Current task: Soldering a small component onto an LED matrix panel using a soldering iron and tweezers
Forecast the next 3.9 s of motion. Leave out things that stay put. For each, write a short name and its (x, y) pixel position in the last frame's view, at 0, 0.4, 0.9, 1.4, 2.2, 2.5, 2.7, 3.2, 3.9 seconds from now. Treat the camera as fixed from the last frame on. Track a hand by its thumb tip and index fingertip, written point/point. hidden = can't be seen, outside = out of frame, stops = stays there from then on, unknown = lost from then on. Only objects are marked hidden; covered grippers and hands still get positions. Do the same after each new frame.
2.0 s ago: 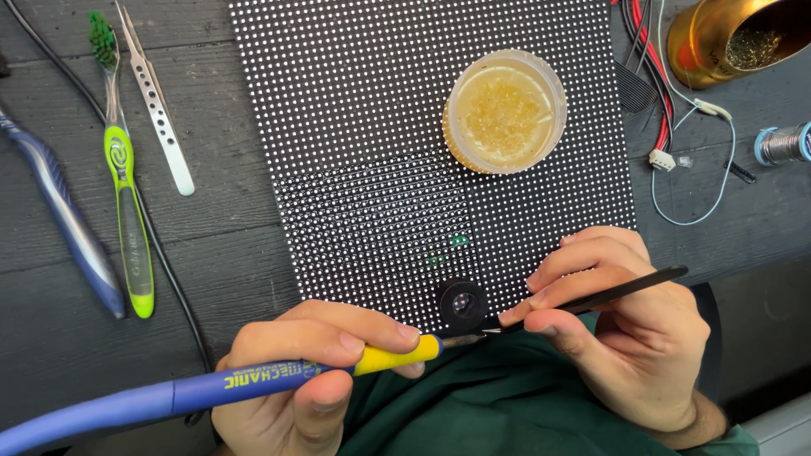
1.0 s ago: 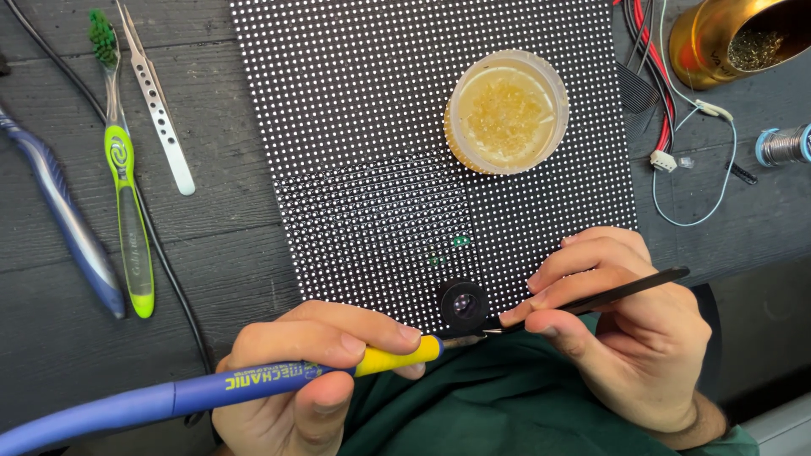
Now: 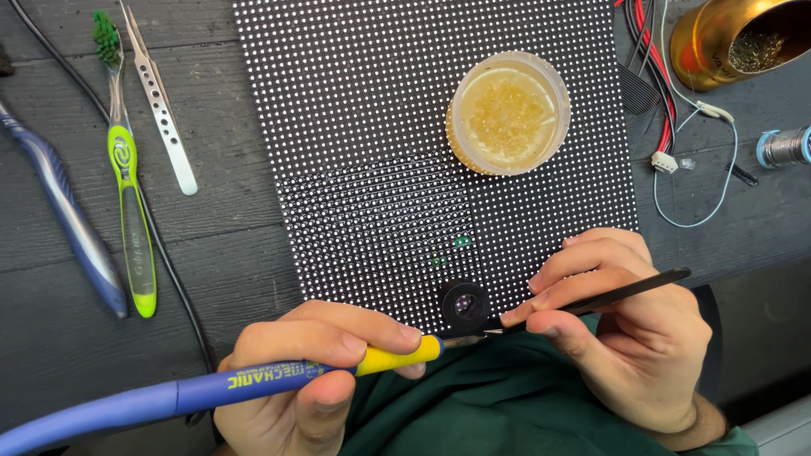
blue and yellow soldering iron: (307, 370) (308, 371) (307, 370) (305, 370) (304, 370) (297, 373) (296, 383) (366, 375) hidden
black tweezers: (596, 300) (596, 301) (595, 300) (594, 299) (594, 299) (596, 300) (607, 309) outside outside
left hand: (328, 383)/(349, 357) (328, 387)/(349, 354) (328, 384)/(349, 356) (328, 381)/(349, 356) (328, 381)/(349, 356) (319, 380)/(341, 357) (302, 388)/(340, 362) (367, 375)/(378, 375) unknown
right hand: (538, 317)/(537, 307) (535, 317)/(535, 308) (536, 315)/(534, 306) (536, 318)/(534, 308) (535, 317)/(535, 308) (540, 318)/(537, 308) (553, 331)/(549, 310) outside unknown

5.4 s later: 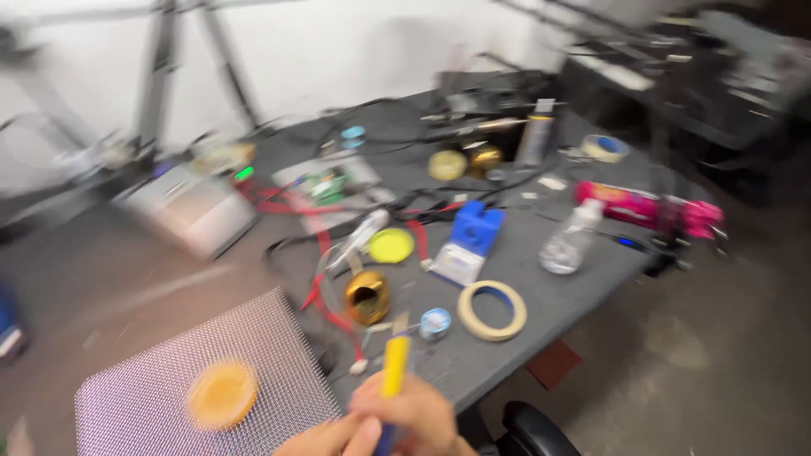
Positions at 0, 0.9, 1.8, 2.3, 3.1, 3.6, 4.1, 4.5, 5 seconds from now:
blue and yellow soldering iron: (389, 412) outside outside outside outside outside outside outside outside
black tweezers: hidden (109, 438) hidden hidden outside (100, 454) (129, 455) (130, 453) outside
round plastic tub of amber flux: (223, 395) (209, 416) (136, 347) stops
left hand: (385, 450)/(363, 416) outside/(126, 394) (172, 452)/(165, 402) outside outside outside/(122, 448) outside/(143, 448) (149, 452)/(146, 449) outside/(143, 453)
right hand: (378, 437)/(365, 402) outside/(362, 422) outside/(332, 427) outside/(324, 431) outside/(304, 443) outside/(316, 445) outside/(308, 438) outside/(315, 453) outside/(271, 451)

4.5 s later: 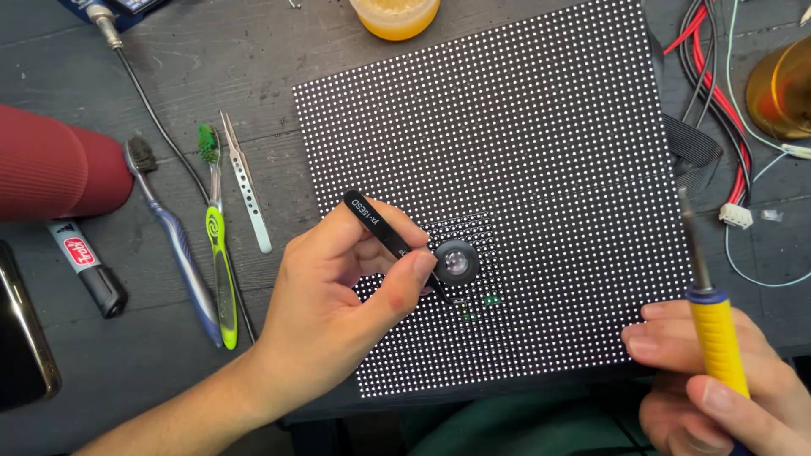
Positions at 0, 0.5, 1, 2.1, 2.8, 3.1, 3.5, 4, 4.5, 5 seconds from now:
blue and yellow soldering iron: (732, 413) (701, 417) (564, 342) (543, 346) (571, 387) (689, 418) (637, 396) (595, 424) (589, 425) (568, 411)
black tweezers: (397, 246) (398, 266) (403, 288) (400, 287) (389, 276) (389, 272) (396, 271) (401, 277) stops
tiny silver component: hidden hidden (483, 318) (477, 312) (466, 309) (457, 304) stops
left hand: (428, 258)/(419, 246) (429, 280)/(427, 265) (426, 302)/(431, 286) (425, 300)/(426, 284) (413, 287)/(413, 272) (416, 286)/(416, 270) (425, 285)/(425, 272) (428, 291)/(433, 280) stops
right hand: (689, 401)/(672, 358) (645, 413)/(667, 374) (494, 331)/(525, 307) (494, 314)/(522, 313) (529, 368)/(550, 355) (656, 429)/(664, 396) (626, 430)/(623, 410) (591, 442)/(573, 434) (568, 442)/(570, 417) (565, 437)/(541, 422)

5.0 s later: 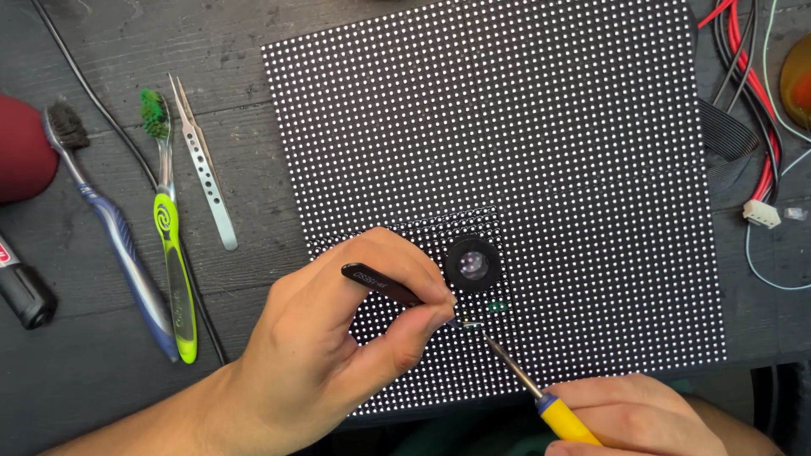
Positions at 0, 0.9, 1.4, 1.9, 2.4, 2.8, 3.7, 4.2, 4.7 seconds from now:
right hand: outside/(547, 445) outside/(541, 440) outside/(543, 440) outside/(539, 439) (557, 452)/(539, 439) (557, 454)/(539, 437) (552, 455)/(546, 423) (552, 453)/(542, 427) outside/(566, 404)

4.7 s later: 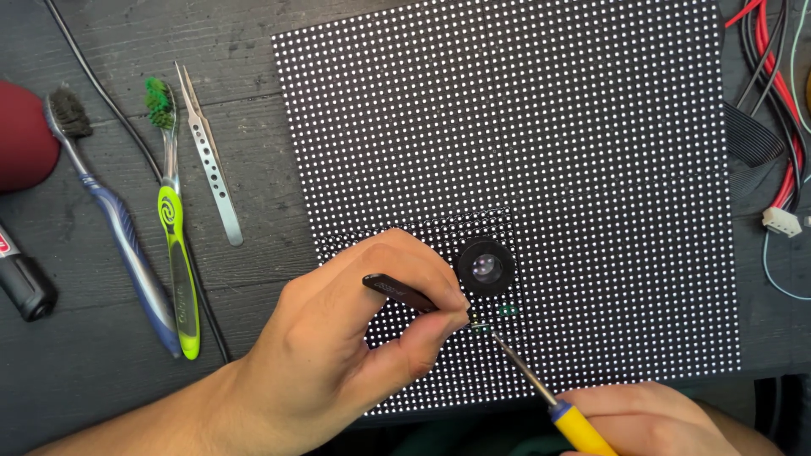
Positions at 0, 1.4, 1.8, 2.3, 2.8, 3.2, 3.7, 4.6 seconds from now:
blue and yellow soldering iron: (590, 440) (608, 442) (609, 442) (583, 436) (602, 448) (634, 455) (677, 387) outside
black tweezers: (414, 298) (399, 289) (415, 303) (423, 297) (393, 322) (397, 354) (371, 232) (371, 232)
green toothbrush: (172, 220) (172, 220) (172, 220) (172, 220) (172, 220) (172, 220) (172, 220) outside
tiny silver component: (480, 326) (480, 349) (494, 352) (492, 345) (482, 329) hidden hidden hidden
left hand: (450, 318)/(450, 304) (441, 301)/(434, 289) (460, 321)/(451, 304) (459, 328)/(463, 296) (436, 341)/(448, 317) (455, 387)/(439, 339) (336, 226)/(291, 191) outside
right hand: outside/(572, 409) (619, 454)/(592, 399) outside/(593, 420) outside/(554, 449) outside/(585, 425) outside (666, 396)/(641, 366) outside

